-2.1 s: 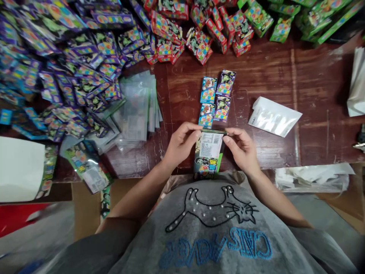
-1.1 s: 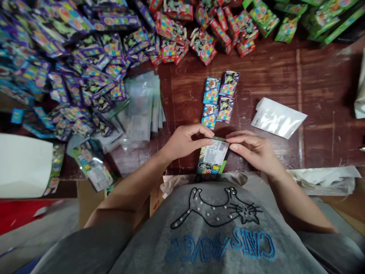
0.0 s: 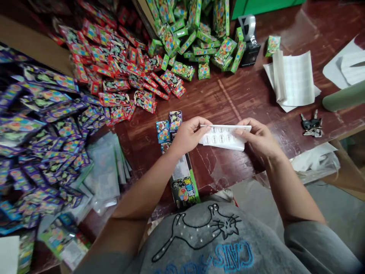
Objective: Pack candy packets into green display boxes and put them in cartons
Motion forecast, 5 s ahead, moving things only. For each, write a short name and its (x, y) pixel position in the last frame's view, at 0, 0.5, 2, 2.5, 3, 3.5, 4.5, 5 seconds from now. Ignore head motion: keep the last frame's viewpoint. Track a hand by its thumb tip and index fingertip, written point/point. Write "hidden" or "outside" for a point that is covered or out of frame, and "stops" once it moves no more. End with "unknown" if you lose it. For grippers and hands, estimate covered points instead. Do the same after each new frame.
green display box: (184, 183) (184, 183) (184, 183) (184, 183) (184, 183) (186, 180) (175, 206) (163, 186)
left hand: (211, 128)/(211, 127) (211, 122)/(206, 130) (223, 145)/(225, 143) (225, 144)/(228, 141) (225, 143)/(228, 140) (187, 149)/(188, 141) (162, 198)/(158, 191) (143, 214)/(139, 200)
right hand: (234, 132)/(238, 130) (234, 129)/(236, 132) (234, 133)/(237, 131) (237, 122)/(239, 129) (236, 124)/(234, 122) (235, 149)/(236, 146) (162, 193)/(162, 183) (169, 179)/(181, 150)

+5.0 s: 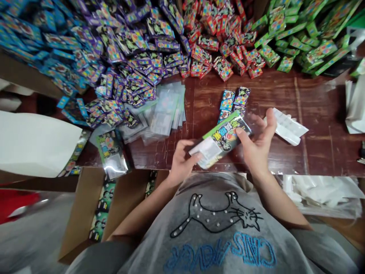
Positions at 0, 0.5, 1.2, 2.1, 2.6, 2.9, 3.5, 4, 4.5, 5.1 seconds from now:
green display box: (220, 140) (216, 159) (214, 161) (217, 163) (215, 162) (200, 160) (108, 153) stops
left hand: (200, 152)/(194, 142) (212, 152)/(210, 139) (207, 143)/(206, 134) (216, 148)/(216, 147) (212, 145)/(214, 142) (188, 149)/(189, 139) (93, 126)/(89, 125) (179, 132)/(176, 121) (182, 174)/(183, 159) (176, 161)/(185, 148)
right hand: (236, 133)/(273, 108) (221, 148)/(233, 122) (224, 147)/(248, 123) (230, 139)/(228, 114) (215, 145)/(212, 116) (199, 143)/(191, 116) (168, 143)/(165, 138) (179, 141)/(176, 140) (197, 138)/(193, 137) (187, 155)/(201, 152)

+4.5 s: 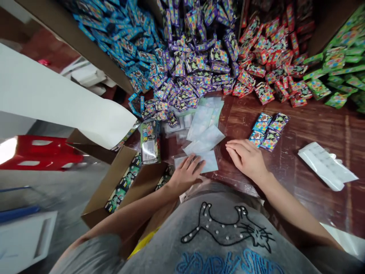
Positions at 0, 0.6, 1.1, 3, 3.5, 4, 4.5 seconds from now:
green display box: (198, 163) (208, 165) (201, 163) (212, 122) (205, 141) (213, 130) (220, 144)
purple candy packet: (271, 140) (271, 140) (271, 140) (271, 140) (271, 140) (270, 142) (267, 149)
left hand: (201, 179)/(205, 165) (207, 166)/(216, 156) (211, 153)/(211, 159) (206, 118)/(205, 112) (201, 136)/(201, 129) (204, 145)/(206, 122) (219, 154)/(232, 138)
right hand: (228, 151)/(224, 149) (220, 165)/(231, 166) (218, 152)/(220, 148) (218, 112)/(217, 114) (233, 145)/(245, 126) (258, 153)/(273, 132) (249, 157)/(261, 137)

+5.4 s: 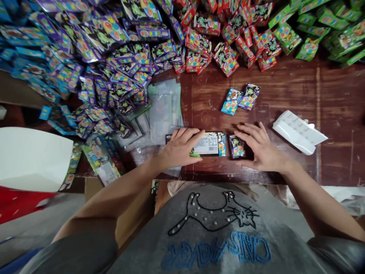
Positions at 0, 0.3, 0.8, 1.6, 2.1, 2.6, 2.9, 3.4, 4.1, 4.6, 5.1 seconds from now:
green display box: (194, 145) (200, 143) (200, 144) (203, 143) (203, 143) (203, 143) (203, 143) (203, 143) (205, 142) (202, 145) (205, 148)
purple candy packet: (237, 146) (230, 143) (235, 150) hidden hidden hidden hidden hidden hidden hidden hidden
red candy packet: hidden hidden (226, 57) (226, 57) (240, 71) (246, 127) (255, 131) (249, 144) (248, 148) (241, 144) (237, 150)
green candy packet: hidden hidden hidden hidden (298, 58) (261, 149) (265, 153) (261, 151) (263, 152) (253, 150) (250, 153)
left hand: (200, 157)/(205, 133) (205, 156)/(208, 131) (204, 156)/(210, 131) (220, 109)/(231, 94) (241, 80)/(252, 53) (253, 133)/(247, 125) (252, 124)/(252, 114) (242, 150)/(267, 128) (243, 162)/(262, 124) (209, 159)/(216, 134) (213, 160)/(221, 138)
right hand: (232, 162)/(230, 133) (229, 158)/(227, 133) (237, 162)/(232, 140) (281, 86)/(292, 63) (313, 52)/(304, 67) (251, 160)/(270, 135) (258, 164)/(273, 139) (253, 161)/(269, 134) (249, 166)/(264, 132) (240, 159)/(245, 136) (245, 168)/(247, 136)

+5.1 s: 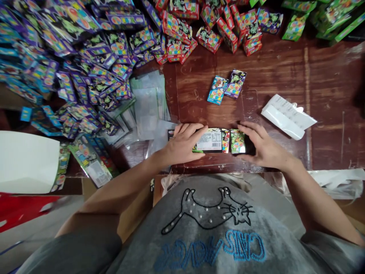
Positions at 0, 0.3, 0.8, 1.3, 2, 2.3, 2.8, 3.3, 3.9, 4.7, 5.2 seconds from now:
white sticker sheet: (288, 116) (288, 116) (288, 116) (288, 116) (288, 116) (288, 116) (280, 117) (288, 120) (281, 121) stops
green display box: (196, 141) (201, 139) (220, 137) (213, 155) (213, 156) (217, 156) (234, 156) (245, 156) (234, 159) (184, 159) (189, 170)
green candy packet: (238, 142) (234, 138) (232, 119) hidden hidden hidden hidden hidden hidden hidden hidden
left hand: (203, 152)/(209, 129) (208, 153)/(213, 127) (221, 147)/(209, 115) (208, 140)/(209, 130) (213, 133)/(211, 132) (217, 135)/(215, 135) (241, 135)/(237, 135) (256, 139)/(254, 139) (238, 140)/(237, 142) (189, 154)/(181, 138) (195, 155)/(189, 143)
right hand: (234, 157)/(234, 125) (235, 154)/(231, 129) (235, 139)/(236, 118) (226, 141)/(223, 130) (225, 138)/(226, 137) (229, 138)/(228, 140) (294, 106)/(291, 101) (299, 122)/(298, 121) (244, 142)/(249, 116) (208, 138)/(231, 104) (212, 150)/(235, 119)

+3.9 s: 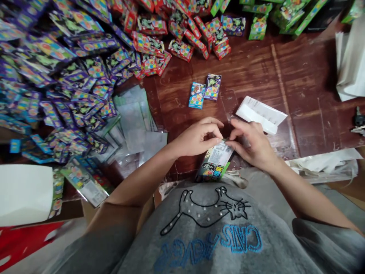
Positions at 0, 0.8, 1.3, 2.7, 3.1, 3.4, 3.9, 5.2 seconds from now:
green display box: (216, 161) (179, 160) (186, 169) (186, 168) (186, 170) (175, 175) (74, 189) (72, 191)
green display box: (153, 148) (153, 148) (153, 148) (153, 148) (153, 148) (153, 148) (153, 148) (155, 173)
left hand: (221, 141)/(220, 142) (175, 162)/(166, 147) (182, 161)/(176, 150) (180, 154)/(181, 150) (183, 155)/(183, 151) (173, 161)/(175, 155) unknown
right hand: (227, 141)/(226, 117) (190, 143)/(202, 109) (198, 154)/(211, 122) (191, 150)/(198, 114) (188, 154)/(192, 150) (178, 157)/(179, 152) (37, 173)/(44, 172) (157, 172)/(143, 157)

